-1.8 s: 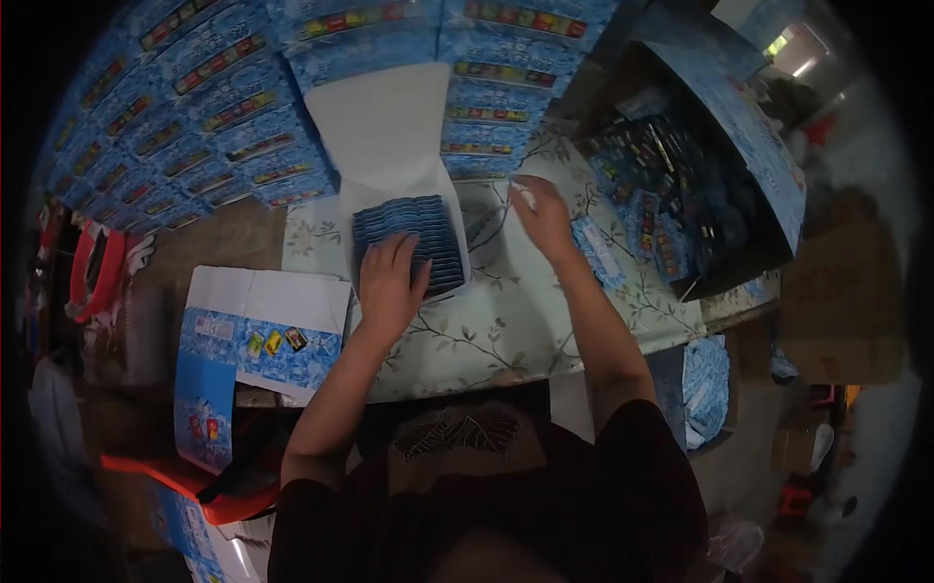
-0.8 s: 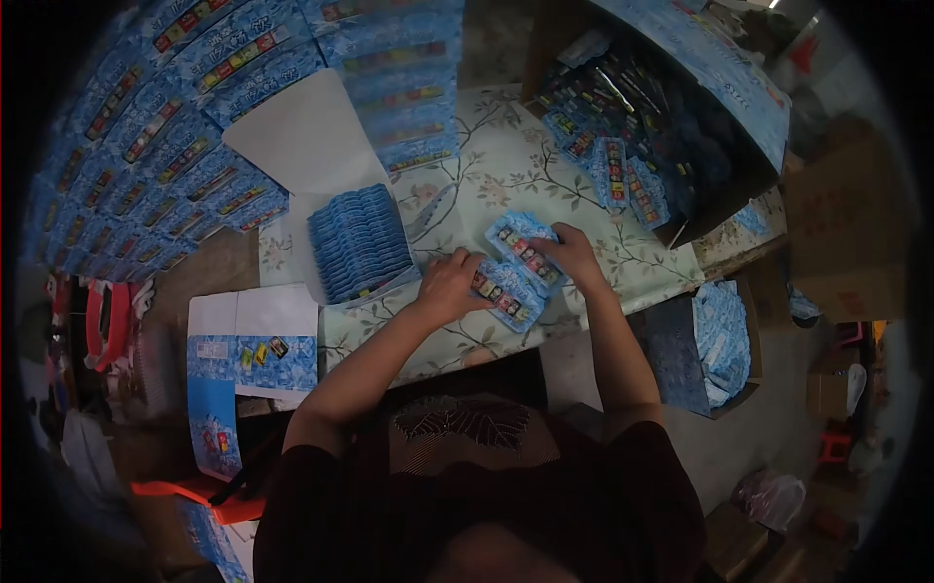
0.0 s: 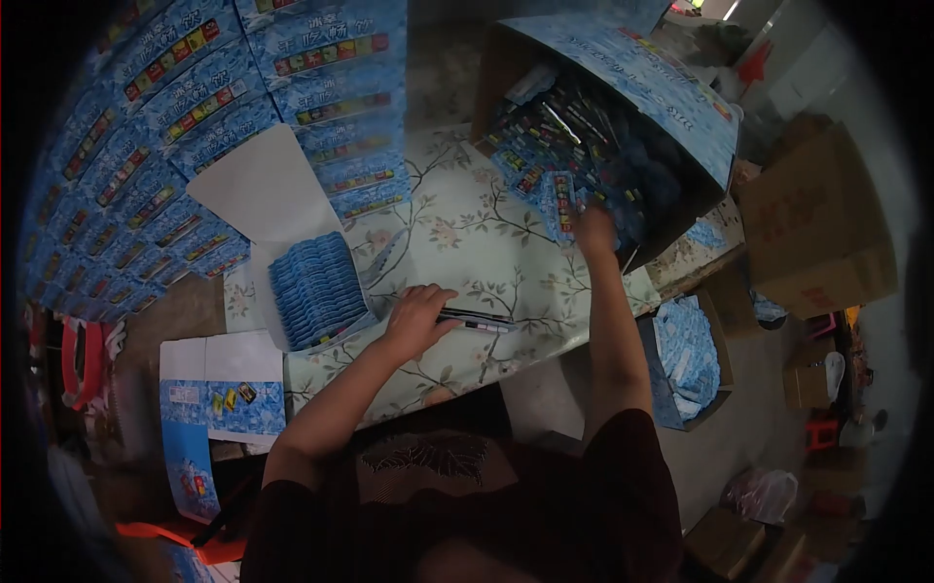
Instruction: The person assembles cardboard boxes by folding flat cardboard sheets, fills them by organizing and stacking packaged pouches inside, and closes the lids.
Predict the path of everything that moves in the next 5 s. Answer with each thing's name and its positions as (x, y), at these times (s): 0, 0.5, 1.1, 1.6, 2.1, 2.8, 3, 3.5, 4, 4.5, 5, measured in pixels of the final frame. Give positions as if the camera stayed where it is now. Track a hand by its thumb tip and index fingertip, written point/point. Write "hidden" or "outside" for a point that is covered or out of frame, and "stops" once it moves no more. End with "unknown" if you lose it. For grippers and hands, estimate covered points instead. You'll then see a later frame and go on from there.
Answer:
bunch of blue pouches: (474, 319) (484, 310) (478, 322) (456, 344) (441, 361) (476, 338) (477, 338) (450, 332) (437, 314) (430, 328) (347, 255)
blue pouch: (560, 204) (560, 203) (477, 297) (477, 297) (477, 297) hidden hidden hidden hidden hidden hidden
blue pouch: (557, 230) (557, 230) (557, 230) (557, 230) (557, 230) (543, 255) (500, 281) hidden hidden hidden hidden
blue pouch: hidden hidden (511, 182) (461, 227) (441, 220) (458, 230) (458, 230) (446, 243) (436, 250) stops
left hand: (454, 325)/(453, 298) (459, 315)/(458, 304) (451, 326)/(450, 315) (430, 344)/(429, 334) (418, 361)/(416, 349) (453, 337)/(451, 327) (452, 332)/(448, 320) (428, 336)/(422, 326) (426, 350)/(416, 313) (424, 362)/(383, 315) (320, 339)/(297, 310)
right hand: (571, 210)/(580, 210) (561, 198)/(574, 189) (504, 179)/(516, 170) (481, 248)/(496, 233) (454, 252)/(454, 233) (556, 240)/(568, 231) (518, 269)/(524, 263) (448, 233)/(463, 219) (457, 332)/(460, 288) (461, 353)/(456, 313) (363, 275)/(360, 235)

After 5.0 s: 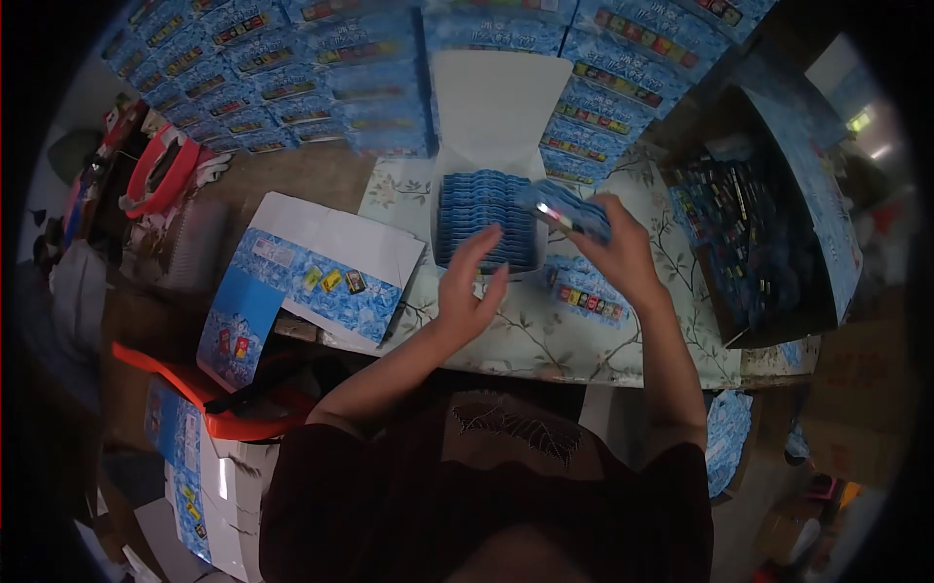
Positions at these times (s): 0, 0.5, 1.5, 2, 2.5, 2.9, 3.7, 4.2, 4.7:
blue display box of pouches: (487, 216) (487, 216) (490, 248) (492, 248) (492, 242) (494, 252) (492, 243) (490, 252) (490, 252)
bunch of blue pouches: (566, 211) (484, 169) hidden hidden hidden hidden hidden hidden hidden
left hand: (506, 274)/(504, 235) (431, 226)/(417, 202) (452, 189)/(449, 185) (478, 218)/(463, 197) (452, 182)/(461, 163) (462, 310)/(474, 265) (458, 316)/(477, 281) (441, 335)/(434, 314) (435, 332)/(429, 311)
right hand: (574, 238)/(589, 202) (539, 168)/(552, 156) (548, 196)/(545, 205) (521, 232)/(536, 219) (531, 188)/(528, 175) (518, 329)/(519, 280) (519, 321)/(510, 305) (586, 360)/(585, 348) (582, 360)/(576, 348)

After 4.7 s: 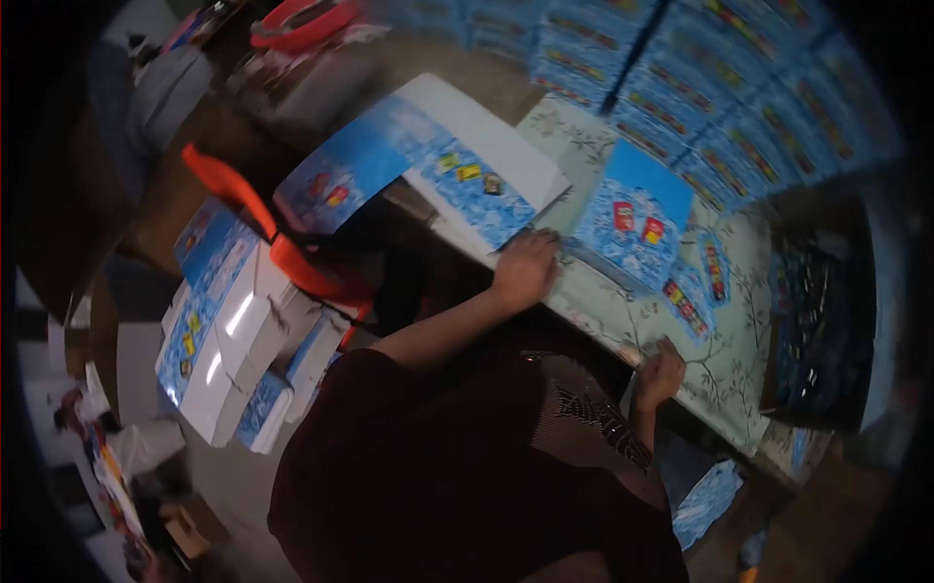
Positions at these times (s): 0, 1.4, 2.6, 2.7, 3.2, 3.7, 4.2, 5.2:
empty cardboard carton: hidden (578, 532) (562, 535) (557, 537) (537, 553) (570, 546) (570, 546) hidden
blue pouch: hidden (612, 475) (612, 475) (612, 475) (612, 475) (620, 463) (628, 450) hidden
left hand: (552, 265)/(557, 243) (555, 271)/(558, 247) (674, 407)/(706, 405) (690, 420)/(719, 421) (721, 439)/(743, 445) unknown
right hand: (659, 357)/(661, 343) (620, 427)/(617, 423) (596, 470)/(592, 469) (583, 480)/(580, 480) (548, 501)/(541, 498) (616, 474)/(617, 479) (629, 456)/(628, 457) (671, 354)/(667, 353)

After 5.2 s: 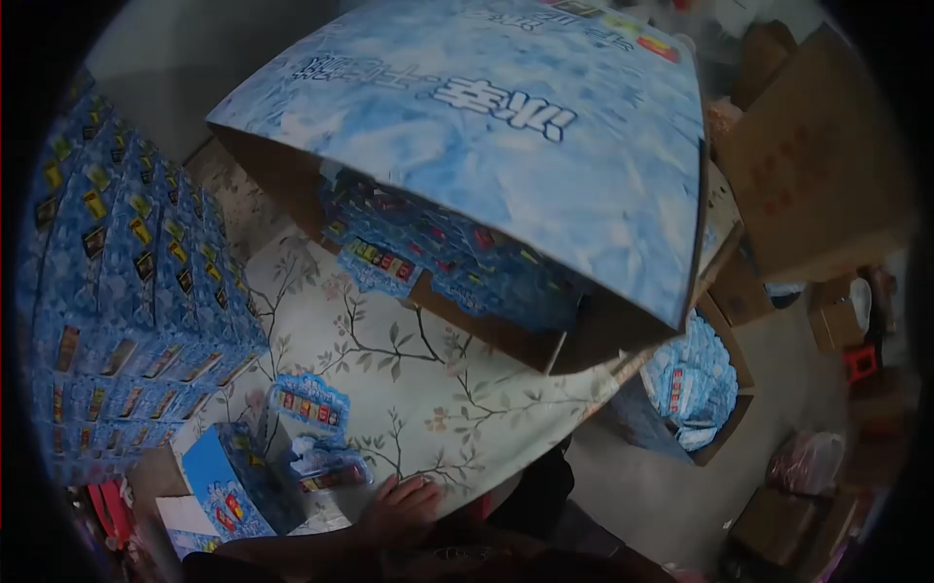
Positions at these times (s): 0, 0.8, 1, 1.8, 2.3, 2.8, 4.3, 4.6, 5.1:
blue display box of pouches: (238, 484) (238, 484) (238, 484) (238, 484) (238, 484) (238, 484) (241, 498) (300, 455) (273, 267)
large blue carton of loose pouches: (467, 189) (467, 189) (467, 189) (480, 167) (532, 160) (584, 167) (502, 193) stops
left hand: (427, 526)/(436, 493) (434, 528)/(439, 501) (307, 548)/(278, 538) (306, 274)/(279, 267) (386, 245)/(383, 255) (442, 222)/(438, 225) (237, 540)/(230, 521) (301, 522)/(270, 478) (269, 408)/(235, 381)
right hand: (435, 424)/(440, 417) (466, 470)/(459, 455) (476, 495)/(468, 480) (603, 316)/(644, 280) (673, 269)/(672, 261) (688, 313)/(688, 307) (267, 516)/(267, 476) (361, 470)/(358, 421) (306, 270)/(300, 246)

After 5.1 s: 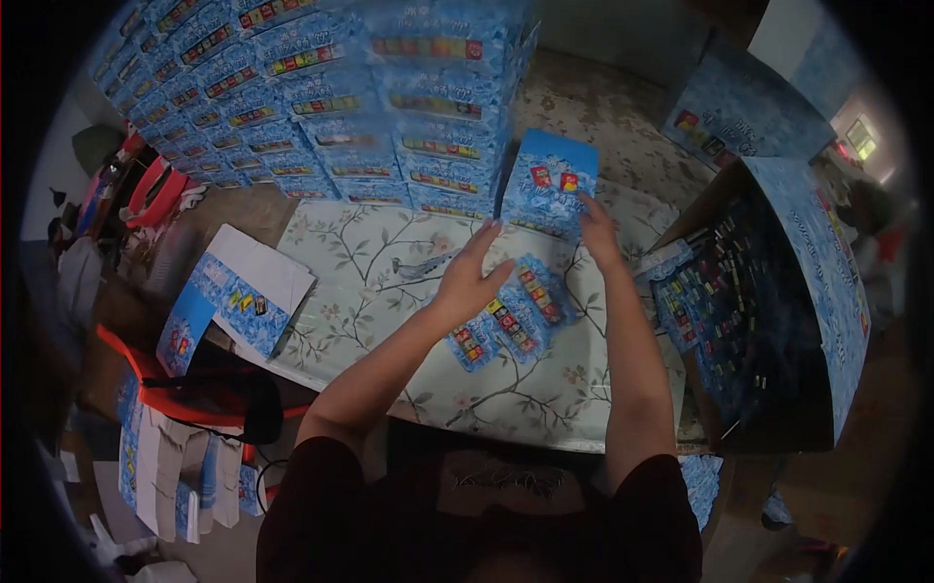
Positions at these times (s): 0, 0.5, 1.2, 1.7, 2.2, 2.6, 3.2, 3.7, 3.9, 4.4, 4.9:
stack of flat box sheets: (226, 294) (225, 298) (244, 304) (262, 297) (315, 325) (318, 326) (318, 326) (318, 326) (327, 327) (343, 330) (244, 391)
blue and white foldable box sheet: hidden hidden hidden hidden hidden hidden hidden hidden hidden (352, 323) (375, 316)
clear ribbed plastic tray: hidden hidden hidden hidden (163, 261) (178, 252) (234, 279) (251, 283) (260, 284) stops
blue pouch: (470, 338) (472, 307) (535, 310) (535, 310) (535, 310) (535, 310) (535, 310) (535, 310) (535, 310) (552, 297) (582, 317)
left hand: (509, 265)/(497, 223) (292, 335)/(260, 308) (206, 276)/(183, 275) (229, 263)/(218, 267) (185, 262)/(177, 255) (194, 263)/(193, 261) (247, 270)/(235, 267) (254, 272)/(237, 262) (340, 333)/(325, 306) (347, 308)/(309, 285) (310, 274)/(313, 276)
right hand: (578, 210)/(583, 191) (469, 327)/(463, 295) (404, 342)/(399, 311) (417, 325)/(421, 296) (422, 322)/(423, 303) unknown

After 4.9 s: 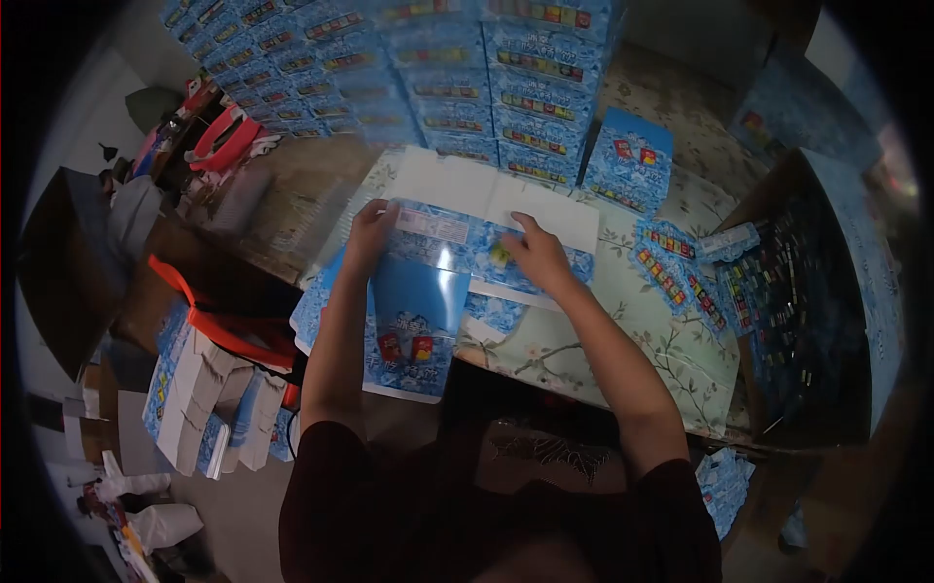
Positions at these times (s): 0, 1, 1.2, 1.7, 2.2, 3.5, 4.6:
blue and white foldable box sheet: (460, 255) (474, 275) (438, 195) (512, 243) (522, 239) (476, 269) (582, 267)
left hand: (399, 208)/(400, 212) (467, 256)/(453, 230) (348, 173)/(315, 127) (518, 261)/(503, 263) (473, 152)/(476, 134) (398, 371)/(385, 365) (458, 228)/(444, 210)
right hand: (505, 240)/(512, 222) (562, 295)/(563, 276) (577, 250)/(577, 224) (594, 286)/(602, 257) (518, 317)/(527, 287) (628, 249)/(636, 211) (632, 267)/(635, 255)

